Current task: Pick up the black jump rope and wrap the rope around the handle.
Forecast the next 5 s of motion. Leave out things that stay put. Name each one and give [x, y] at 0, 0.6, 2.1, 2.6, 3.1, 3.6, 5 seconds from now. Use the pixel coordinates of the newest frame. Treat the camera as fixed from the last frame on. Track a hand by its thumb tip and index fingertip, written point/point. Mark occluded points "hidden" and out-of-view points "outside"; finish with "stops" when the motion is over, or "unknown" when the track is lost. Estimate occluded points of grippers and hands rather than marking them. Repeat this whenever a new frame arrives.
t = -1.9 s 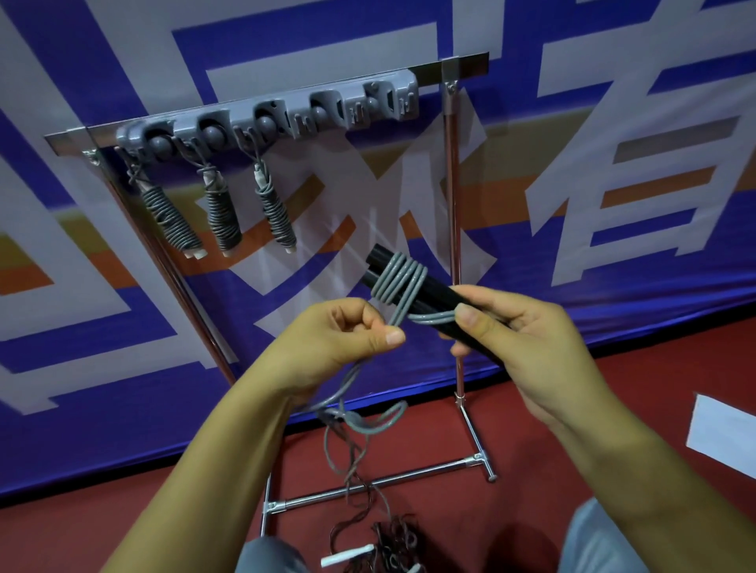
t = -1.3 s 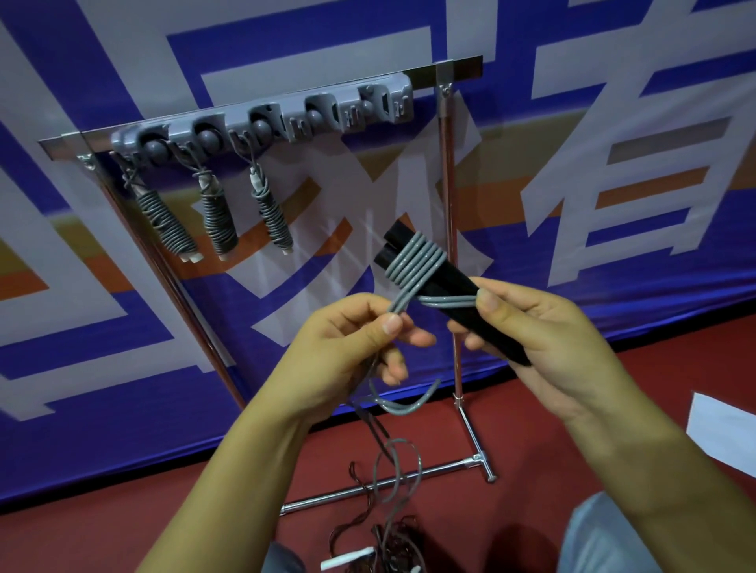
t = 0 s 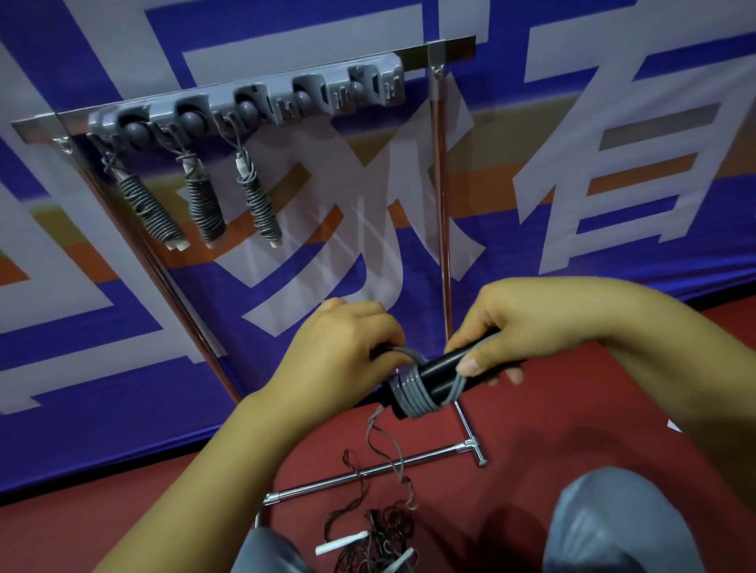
jump rope with black handles and gray cord: [443, 378] [430, 288] [419, 246] [404, 260] [425, 258] [446, 270] [449, 404]
left hand: [414, 351]/[396, 354] [403, 325]/[406, 314] [418, 373]/[398, 329] [404, 265]/[433, 295] [417, 295]/[432, 293] [417, 320]/[416, 307] [425, 371]/[426, 368]
right hand: [453, 367]/[443, 380] [442, 291]/[427, 233] [443, 256]/[423, 222] [437, 270]/[411, 240] [448, 267]/[448, 216] [478, 272]/[461, 256] [463, 386]/[450, 386]

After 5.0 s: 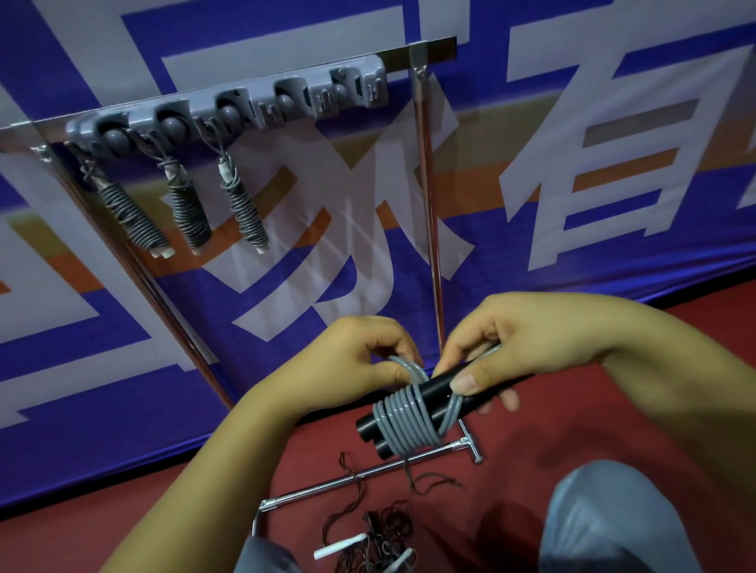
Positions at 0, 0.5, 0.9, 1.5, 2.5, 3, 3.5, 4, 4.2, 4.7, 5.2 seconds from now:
jump rope with black handles and gray cord: [437, 405] [432, 346] [418, 306] [421, 289] [437, 268] [442, 291] [454, 376] [432, 386] [423, 358] [438, 294] [425, 291]
left hand: [413, 373]/[414, 369] [409, 341]/[408, 341] [402, 331]/[414, 338] [424, 320]/[431, 321] [403, 326]/[404, 332] [397, 351]/[403, 343] [410, 339]/[411, 331] [407, 337]/[399, 335] [409, 333]/[398, 330] [433, 368]/[430, 340] [426, 304]/[453, 323]
right hand: [449, 387]/[437, 387] [435, 345]/[419, 317] [432, 316]/[417, 281] [432, 301]/[423, 263] [470, 268]/[444, 247] [471, 286]/[422, 287] [475, 344]/[434, 346] [439, 377]/[437, 369] [436, 353]/[443, 342] [450, 299]/[440, 262] [446, 304]/[430, 266]

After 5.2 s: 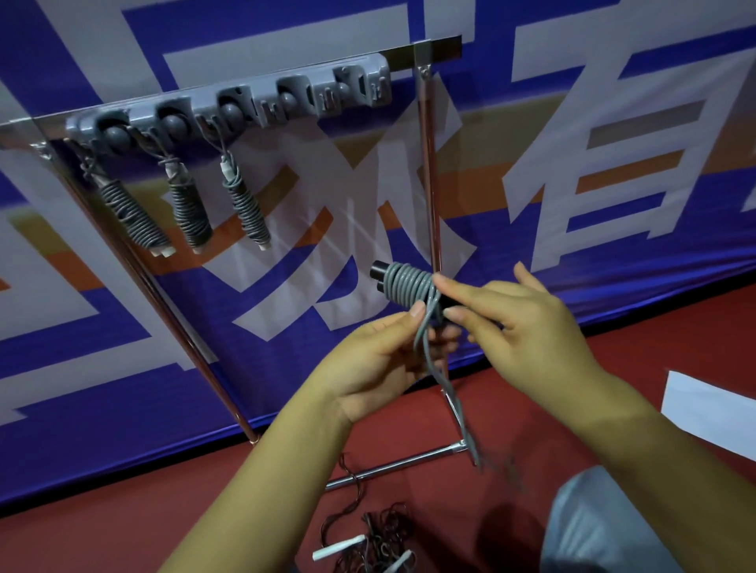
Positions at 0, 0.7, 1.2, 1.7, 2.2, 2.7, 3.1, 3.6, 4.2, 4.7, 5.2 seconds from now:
jump rope with black handles and gray cord: [429, 294] [430, 296] [433, 290] [431, 381] [413, 420] [421, 345] [421, 306] [419, 301] [418, 298] [411, 305] [398, 307]
left hand: [430, 307]/[456, 327] [426, 358]/[433, 362] [411, 339]/[421, 343] [393, 365]/[377, 367] [414, 370]/[379, 362] [411, 352]/[380, 362] [402, 320]/[422, 342] [423, 319]/[396, 350] [411, 310]/[441, 337] [429, 336]/[442, 344] [399, 335]/[411, 349]
right hand: [449, 307]/[434, 269] [449, 296]/[444, 263] [458, 287]/[437, 268] [462, 368]/[411, 334] [427, 411]/[411, 378] [436, 347]/[423, 325] [429, 320]/[427, 278] [435, 318]/[428, 279] [430, 319]/[429, 286] [426, 322]/[418, 287] [413, 316]/[411, 283]

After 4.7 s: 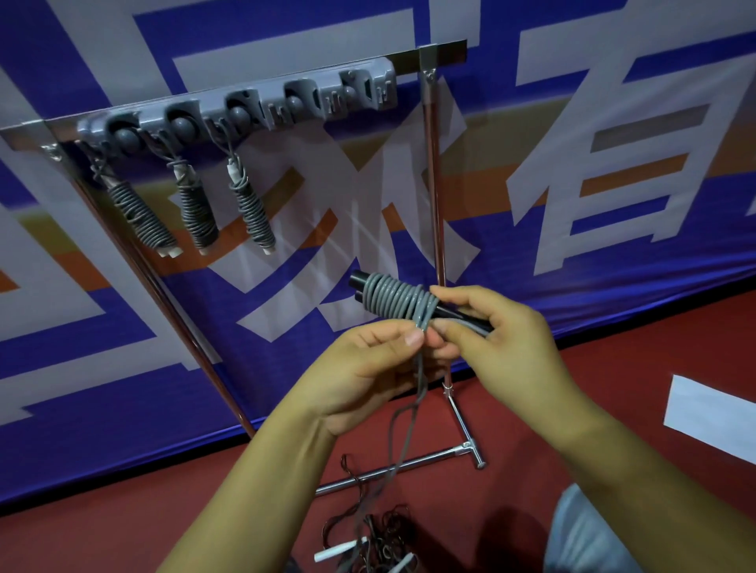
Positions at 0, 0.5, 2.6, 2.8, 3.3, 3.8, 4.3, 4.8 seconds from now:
jump rope with black handles and gray cord: [417, 306] [404, 307] [422, 424] [417, 435] [411, 458] [406, 407] [386, 340] [383, 333]
left hand: [436, 336]/[448, 345] [405, 335]/[417, 349] [420, 410]/[430, 398] [427, 407]/[431, 402] [428, 403]/[394, 393] [394, 379]/[377, 387] [397, 348]/[432, 376] [399, 386]/[406, 386]
right hand: [431, 322]/[424, 288] [419, 317]/[417, 285] [432, 375]/[400, 387] [428, 393]/[409, 395] [421, 429]/[430, 401] [409, 402]/[422, 394] [405, 344]/[403, 332] [407, 329]/[396, 309]

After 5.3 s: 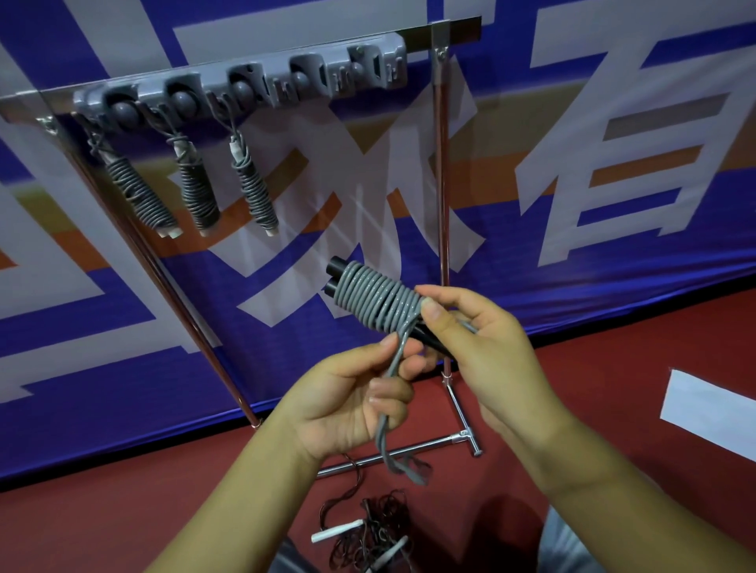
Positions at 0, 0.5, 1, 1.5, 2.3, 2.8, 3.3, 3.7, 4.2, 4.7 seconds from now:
jump rope with black handles and gray cord: [393, 307] [387, 316] [384, 309] [372, 301] [404, 271] [407, 278] [400, 281] [395, 279] [378, 283] [388, 279]
left hand: [407, 345]/[423, 353] [413, 371]/[395, 361] [412, 350]/[399, 341] [405, 342]/[378, 309] [393, 322]/[421, 346] [410, 327]/[423, 339] [413, 322]/[405, 297] [414, 310]/[396, 300] [394, 310]/[385, 304] [405, 311]/[398, 301]
right hand: [422, 304]/[414, 289] [412, 310]/[406, 297] [412, 297]/[391, 327] [410, 319]/[416, 316] [443, 300]/[435, 270] [447, 299]/[438, 273] [445, 304]/[428, 303] [412, 327]/[434, 287] [427, 325]/[417, 286] [439, 323]/[432, 293]

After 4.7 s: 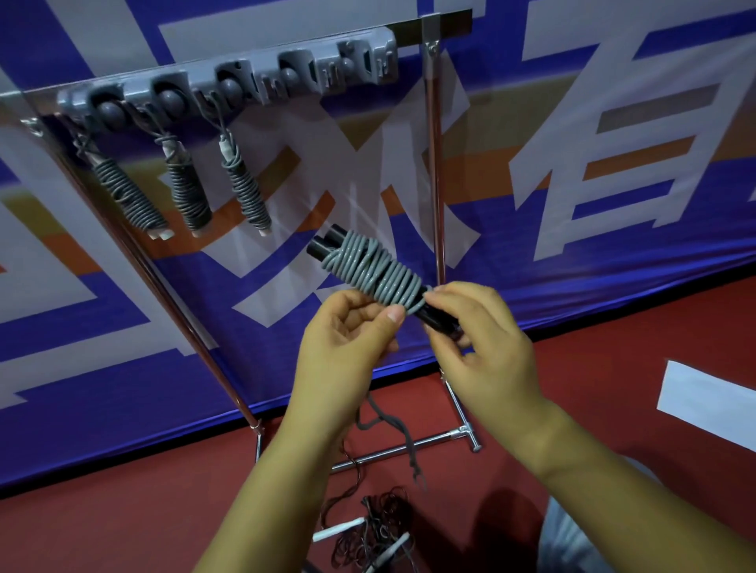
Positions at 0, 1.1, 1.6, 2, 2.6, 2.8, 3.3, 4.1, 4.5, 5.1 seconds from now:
jump rope with black handles and gray cord: [382, 276] [379, 286] [380, 279] [381, 281] [376, 285] [370, 284] [390, 290] [426, 257] [458, 182] [428, 208]
left hand: [400, 309]/[392, 299] [418, 334]/[434, 333] [417, 338]/[409, 342] [414, 331]/[398, 329] [427, 341]/[394, 295] [426, 320]/[387, 298] [445, 319]/[407, 294] [412, 334]/[413, 344] [375, 339]/[369, 363] [384, 291]/[388, 286]
right hand: [434, 320]/[426, 290] [437, 315]/[435, 278] [435, 317]/[430, 286] [441, 314]/[414, 293] [426, 322]/[397, 312] [411, 337]/[419, 294] [432, 336]/[429, 304] [455, 285]/[456, 249] [488, 211]/[489, 182] [461, 236]/[460, 204]

